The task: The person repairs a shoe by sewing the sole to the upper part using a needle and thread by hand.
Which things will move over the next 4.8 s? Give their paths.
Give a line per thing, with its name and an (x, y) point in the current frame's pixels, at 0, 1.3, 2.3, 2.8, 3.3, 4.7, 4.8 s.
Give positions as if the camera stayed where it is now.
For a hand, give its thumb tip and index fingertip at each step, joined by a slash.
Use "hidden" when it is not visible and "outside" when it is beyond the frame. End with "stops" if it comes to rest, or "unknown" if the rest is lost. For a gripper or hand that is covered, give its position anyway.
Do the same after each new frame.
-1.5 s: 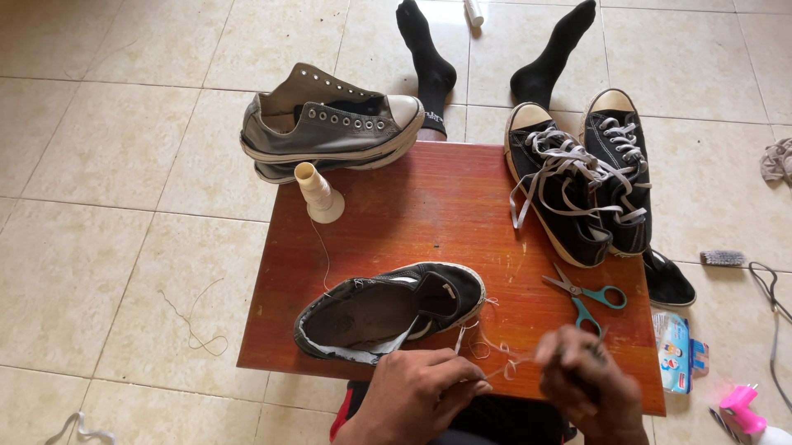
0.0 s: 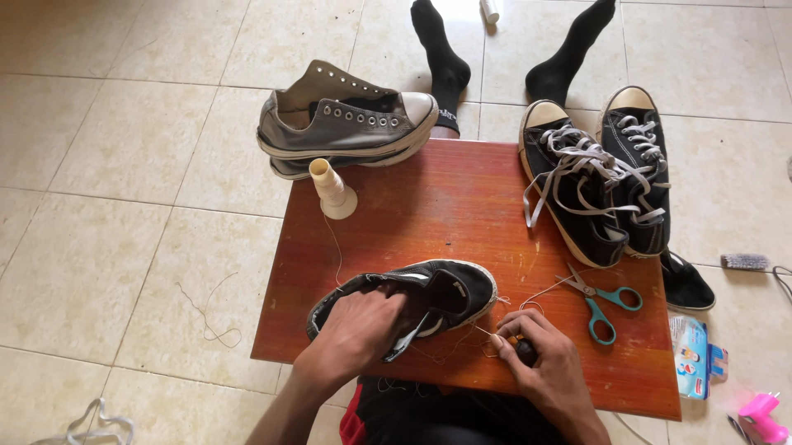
white sewing thread: (501, 331) (501, 332) (506, 334) (498, 329) (497, 327) (523, 319) (523, 319)
left hand: (412, 318)/(392, 320) (312, 291)/(279, 273) (417, 311)/(408, 314) (410, 314)/(397, 323) (406, 315)/(395, 320) (448, 296)/(449, 290) (448, 295)/(449, 292)
right hand: (494, 340)/(502, 347) (500, 331)/(507, 344) (500, 338)/(505, 350) (492, 341)/(498, 351) (494, 339)/(500, 349) (489, 343)/(487, 327) (488, 342)/(487, 329)

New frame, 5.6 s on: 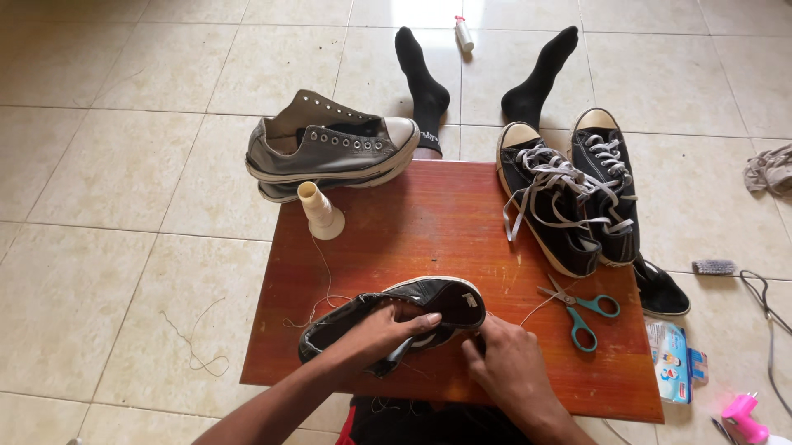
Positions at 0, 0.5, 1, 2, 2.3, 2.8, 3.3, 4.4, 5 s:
black-handled sewing awl: (478, 342) (478, 339) (481, 348) (487, 373) (487, 373) (487, 372) (485, 367) (484, 361) (489, 355)
left hand: (441, 316)/(448, 323) (441, 315)/(436, 325) (424, 322)/(395, 346) (402, 341)/(401, 333) (412, 352)/(406, 353) (422, 335)/(427, 338) (436, 345)/(445, 342) (441, 348)/(441, 342) (420, 345)/(436, 332)
right hand: (469, 342)/(475, 337) (461, 333)/(477, 339) (469, 346)/(470, 341) (473, 364)/(478, 365) (472, 365)/(477, 366) (473, 364)/(477, 364) (471, 362)/(480, 363) (469, 360)/(482, 357) (474, 355)/(486, 351)

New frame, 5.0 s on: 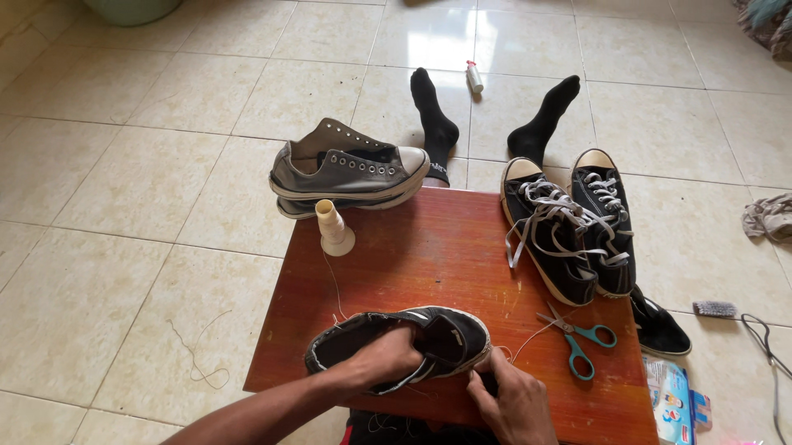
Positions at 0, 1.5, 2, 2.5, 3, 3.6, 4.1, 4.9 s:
black-handled sewing awl: (488, 379) (497, 377) (523, 393) (525, 405) (500, 391) (532, 393) (540, 408) (519, 384)
white sewing thread: (514, 351) (506, 356) (501, 368) (495, 366) (497, 354) (491, 369) stops
left hand: (422, 362)/(437, 351) (412, 363)/(433, 354) (407, 358)/(414, 359) (419, 355)/(408, 362) (418, 354)/(409, 361) (412, 351)/(408, 358) (411, 352)/(405, 355) (413, 340)/(406, 350)
right hand: (473, 379)/(485, 375) (472, 369)/(499, 376) (494, 392)/(539, 401) (488, 393)/(503, 392) (473, 381)/(476, 387) (506, 372)/(490, 372) (518, 386)/(507, 387) (502, 382)/(493, 382)

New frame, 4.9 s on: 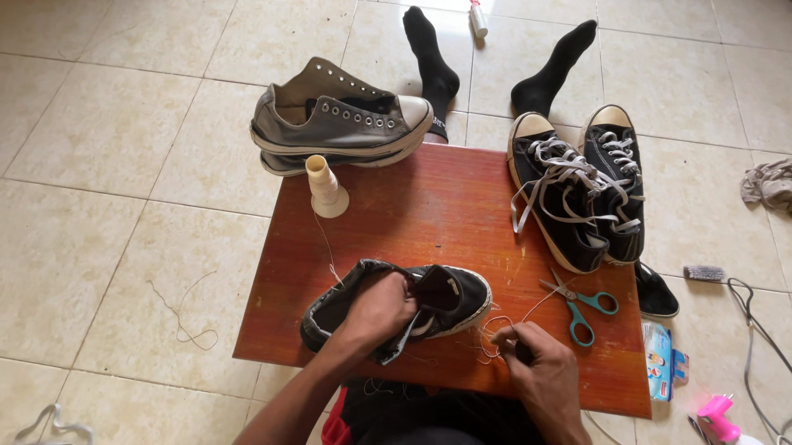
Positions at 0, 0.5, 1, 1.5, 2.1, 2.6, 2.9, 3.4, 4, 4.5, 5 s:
black-handled sewing awl: (519, 350) (512, 351) (600, 369) (637, 385) (589, 345) (593, 346) (538, 348) (540, 345) (542, 349) (531, 347) (540, 348)
white sewing thread: (491, 337) (491, 332) (513, 335) (527, 344) (514, 343) (528, 335) (502, 327) (495, 328) stops
left hand: (409, 305)/(401, 315) (406, 310)/(398, 317) (421, 304)/(407, 303) (553, 400)/(549, 334) (503, 414)/(478, 415) (502, 422)/(477, 403) (479, 364)/(480, 364) (478, 337)/(465, 343) (513, 425)/(475, 409) (477, 340)/(483, 328) (468, 375)/(459, 365)
right hand: (501, 347)/(492, 348) (482, 345)/(488, 350) (578, 350)/(583, 376) (623, 370)/(607, 379) (558, 324)/(571, 308) (565, 329)/(569, 330) (507, 337)/(508, 327) (514, 327)/(515, 320) (515, 335)/(517, 328) (506, 337)/(507, 325) (514, 336)/(514, 327)

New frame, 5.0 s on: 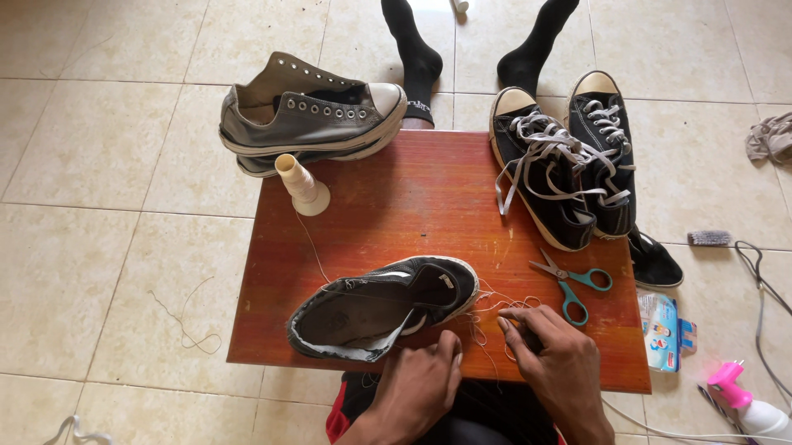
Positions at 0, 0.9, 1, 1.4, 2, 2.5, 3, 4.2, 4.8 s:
black-handled sewing awl: (527, 335) (470, 416) (490, 398) (495, 330) (524, 333) (529, 341) stops
left hand: (460, 366)/(450, 357) (411, 341)/(410, 334) (394, 310)/(395, 314) (398, 307)/(391, 306) (395, 309)/(381, 317) (397, 323)/(393, 312) (400, 311)/(388, 315) (372, 301)/(351, 317) (411, 325)/(396, 313)
right hand: (500, 324)/(500, 316) (443, 421)/(452, 412) (463, 405)/(475, 402) (476, 322)/(480, 317) (505, 326)/(512, 340) (525, 314)/(525, 328) (524, 313)/(524, 325) (520, 309)/(519, 326) (513, 314)/(515, 333)

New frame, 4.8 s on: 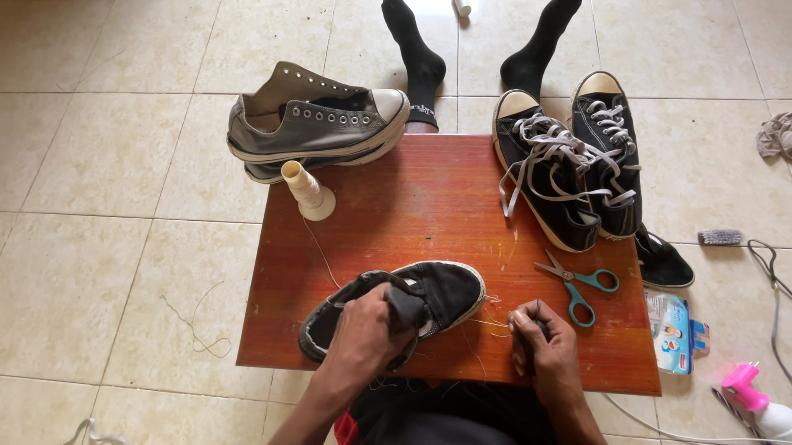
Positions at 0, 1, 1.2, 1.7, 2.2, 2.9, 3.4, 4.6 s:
black-handled sewing awl: (535, 336) (564, 326) (583, 324) (548, 335) (537, 335) (512, 349) (515, 352) (500, 348)
white sewing thread: (490, 324) (510, 318) (518, 321) (509, 318) (492, 316) (514, 311) stops
left hand: (413, 326)/(399, 314) (376, 332)/(359, 331) (322, 323)/(301, 317) (346, 334)/(354, 330) (426, 290)/(426, 281) (395, 311)/(409, 301) (419, 317)/(425, 293) (431, 330)/(445, 293)
right hand: (516, 313)/(517, 332) (540, 307)/(528, 309) (564, 304)/(567, 295) (522, 313)/(525, 308) (511, 315)/(511, 311) (499, 350)/(493, 317) (499, 349)/(497, 324) (481, 343)/(477, 325)

